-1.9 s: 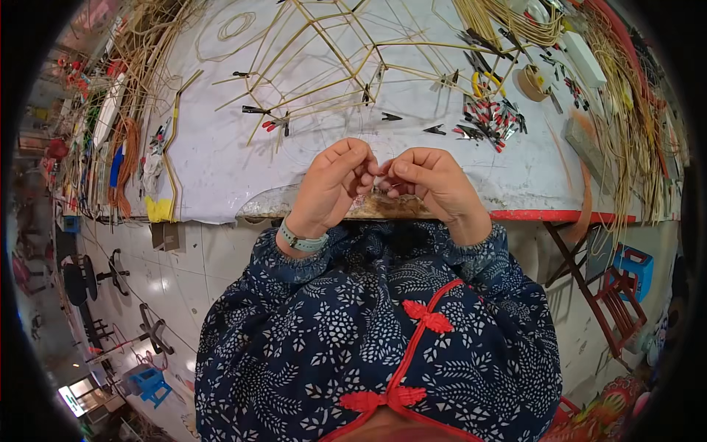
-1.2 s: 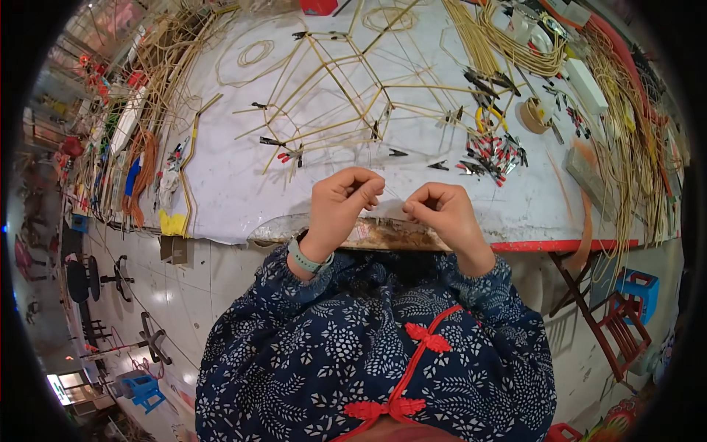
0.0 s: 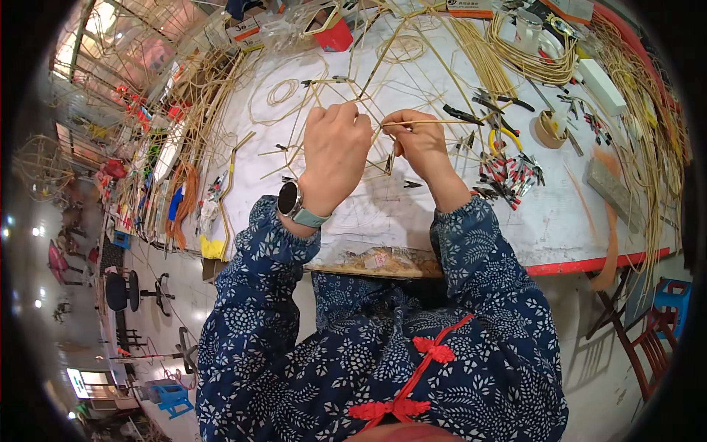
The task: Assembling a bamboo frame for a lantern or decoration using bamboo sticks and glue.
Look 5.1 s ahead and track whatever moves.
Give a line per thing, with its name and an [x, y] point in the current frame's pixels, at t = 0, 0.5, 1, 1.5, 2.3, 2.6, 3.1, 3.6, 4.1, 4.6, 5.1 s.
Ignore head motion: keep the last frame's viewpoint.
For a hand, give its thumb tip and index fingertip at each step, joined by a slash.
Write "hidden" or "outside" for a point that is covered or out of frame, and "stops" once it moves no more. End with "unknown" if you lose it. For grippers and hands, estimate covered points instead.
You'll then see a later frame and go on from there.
left hand: [359, 134]/[360, 136] [378, 137]/[375, 140] [385, 148]/[385, 144] [373, 141]/[377, 136] [380, 138]/[376, 140] [374, 138]/[368, 139] [376, 130]/[369, 129] [380, 129]/[376, 121] [376, 139]/[376, 141] [370, 147]/[368, 152] [376, 153]/[373, 154]
right hand: [385, 127]/[381, 126] [385, 129]/[382, 128] [392, 139]/[393, 136] [385, 136]/[387, 126] [385, 133]/[387, 129] [390, 125]/[389, 125] [377, 116]/[379, 120] [380, 115]/[380, 119] [382, 114]/[378, 114] [381, 141]/[372, 136] [372, 144]/[371, 140]

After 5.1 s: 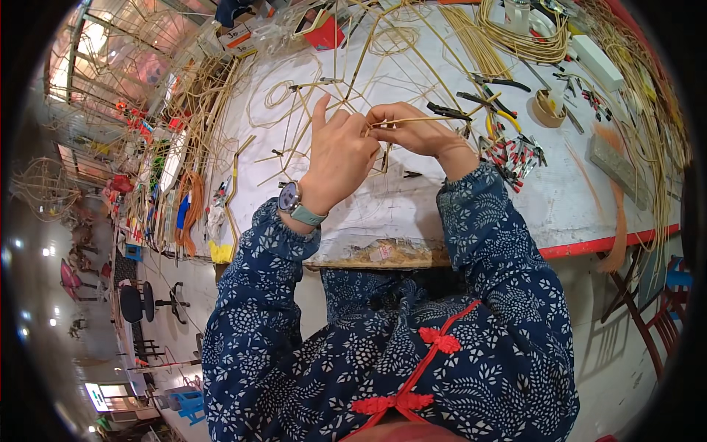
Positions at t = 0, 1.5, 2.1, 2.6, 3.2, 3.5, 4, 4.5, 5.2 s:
bamboo lantern frame: [362, 94] [363, 92] [369, 90] [371, 107] [368, 107] [371, 105] [371, 102] [372, 100] [364, 121]
small white glue bottle: hidden hidden hidden hidden [495, 179] [417, 147] [407, 139] [402, 138] [578, 96]
left hand: [372, 146]/[369, 147] [368, 130]/[370, 122] [368, 122]/[367, 115] [363, 129]/[362, 126] [363, 131]/[360, 134] [364, 135]/[361, 137] [360, 137]/[357, 139] [362, 139]/[359, 137] [347, 138]/[345, 137]
right hand: [368, 138]/[367, 134] [372, 113]/[370, 104] [379, 105]/[381, 90] [560, 96]/[575, 91] [483, 182]/[489, 155] [406, 157]/[410, 130] [394, 146]/[397, 125] [392, 144]/[391, 124] [567, 96]/[582, 86]

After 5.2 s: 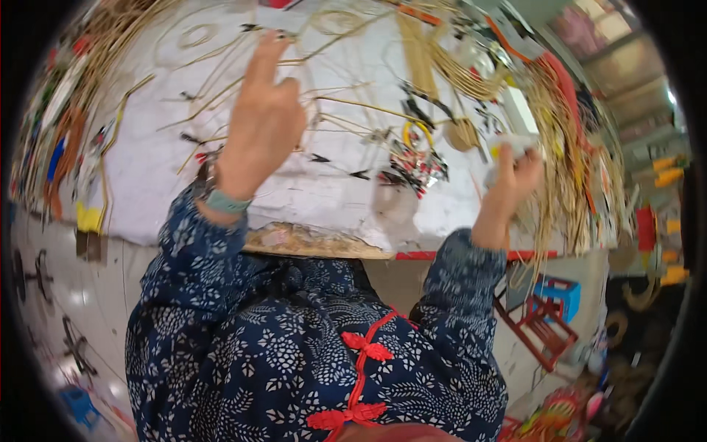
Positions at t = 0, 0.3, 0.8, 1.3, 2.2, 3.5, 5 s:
bamboo lantern frame: [307, 88] [316, 88] [316, 88] [316, 88] [305, 64] [337, 81] [337, 81]
left hand: [293, 100]/[291, 98] [283, 107]/[295, 93] [255, 175]/[264, 158] [196, 171]/[188, 156] [230, 139]/[233, 134] [239, 130]/[239, 128] [224, 226]/[230, 212]
right hand: [507, 143]/[520, 140] [479, 134]/[495, 133] [486, 143]/[491, 139] [257, 179]/[246, 170] [218, 136]/[221, 137] [487, 205]/[489, 205] [495, 195]/[495, 198]

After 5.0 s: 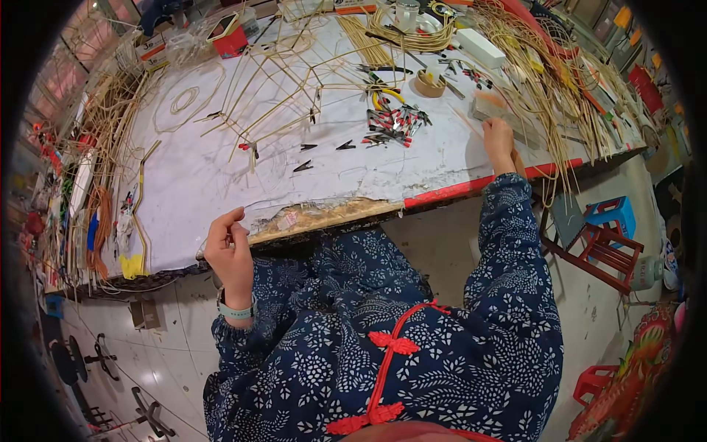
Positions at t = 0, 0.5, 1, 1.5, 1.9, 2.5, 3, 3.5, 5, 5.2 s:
thin binding thread: [483, 126] [353, 169] [266, 189] [267, 187] [258, 178] [252, 139] [251, 143] [259, 147] [250, 148] [256, 148]
left hand: [235, 222]/[238, 210] [330, 184]/[332, 169] [254, 186]/[260, 188] [254, 182]/[258, 183] [243, 178]/[243, 178] [240, 140]/[246, 136] [239, 145]/[242, 147] [252, 156]/[252, 148] [243, 156]/[245, 150] [251, 152]/[250, 148]
right hand: [484, 122]/[486, 125] [363, 169]/[359, 164] [271, 186]/[274, 191] [272, 180]/[274, 188] [272, 175]/[273, 178] [264, 138]/[266, 135] [259, 142]/[261, 141] [264, 147]/[265, 147] [261, 149]/[259, 141] [265, 147]/[264, 145]

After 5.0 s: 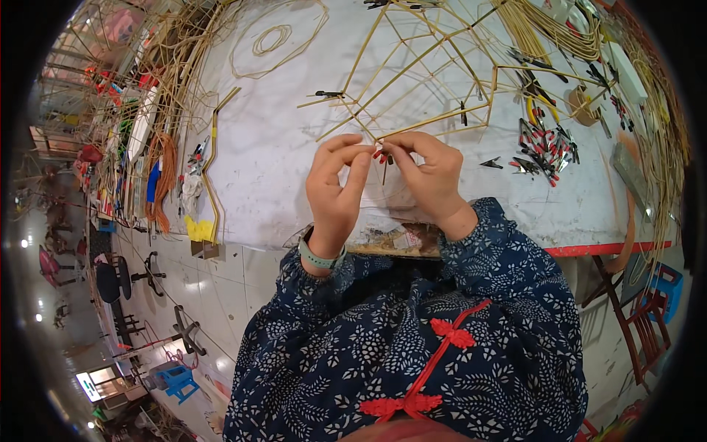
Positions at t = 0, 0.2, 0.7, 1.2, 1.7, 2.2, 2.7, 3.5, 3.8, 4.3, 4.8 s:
bamboo lantern frame: [433, 61] [437, 60] [434, 56] [429, 60] [428, 59] [431, 58] [431, 76] [430, 73] [432, 72] [433, 66] [436, 64]
thin binding thread: [378, 145] [382, 141] [383, 134] [392, 126] [390, 116] [390, 113] [398, 148] stops
left hand: [368, 157]/[371, 149] [377, 148]/[373, 139] [373, 137]/[376, 134] [382, 122]/[386, 129] [387, 114]/[391, 119] [383, 110]/[387, 108] [400, 155]/[404, 149] [396, 154]/[401, 154] [394, 157]/[397, 155] [393, 154]/[392, 153] [396, 153]/[394, 149]
right hand: [392, 148]/[390, 137] [396, 142]/[394, 138] [387, 124]/[386, 126] [398, 120]/[400, 123] [392, 115]/[394, 111] [395, 118]/[399, 116] [406, 151]/[395, 153] [411, 169]/[403, 172] [411, 171]/[404, 172] [421, 173]/[412, 169] [422, 161]/[413, 161]

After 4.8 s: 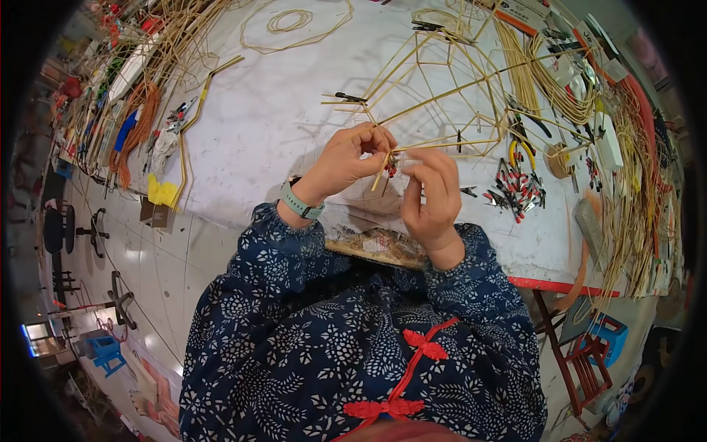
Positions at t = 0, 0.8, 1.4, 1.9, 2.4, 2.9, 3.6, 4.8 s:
thin binding thread: [397, 159] [397, 145] [397, 143] [396, 134] [392, 123] [393, 124] [394, 132] [390, 137]
left hand: [387, 159]/[386, 155] [391, 156]/[388, 151] [389, 156]/[390, 144] [398, 137]/[390, 118] [389, 125]/[376, 106] [391, 131]/[389, 120] [382, 135]/[387, 132] [388, 149]/[387, 147]
right hand: [413, 172]/[408, 170] [405, 145]/[405, 141] [405, 144]/[406, 140] [401, 133]/[408, 134] [394, 120]/[406, 127] [396, 123]/[406, 128] [399, 127]/[404, 130] [398, 133]/[396, 129]

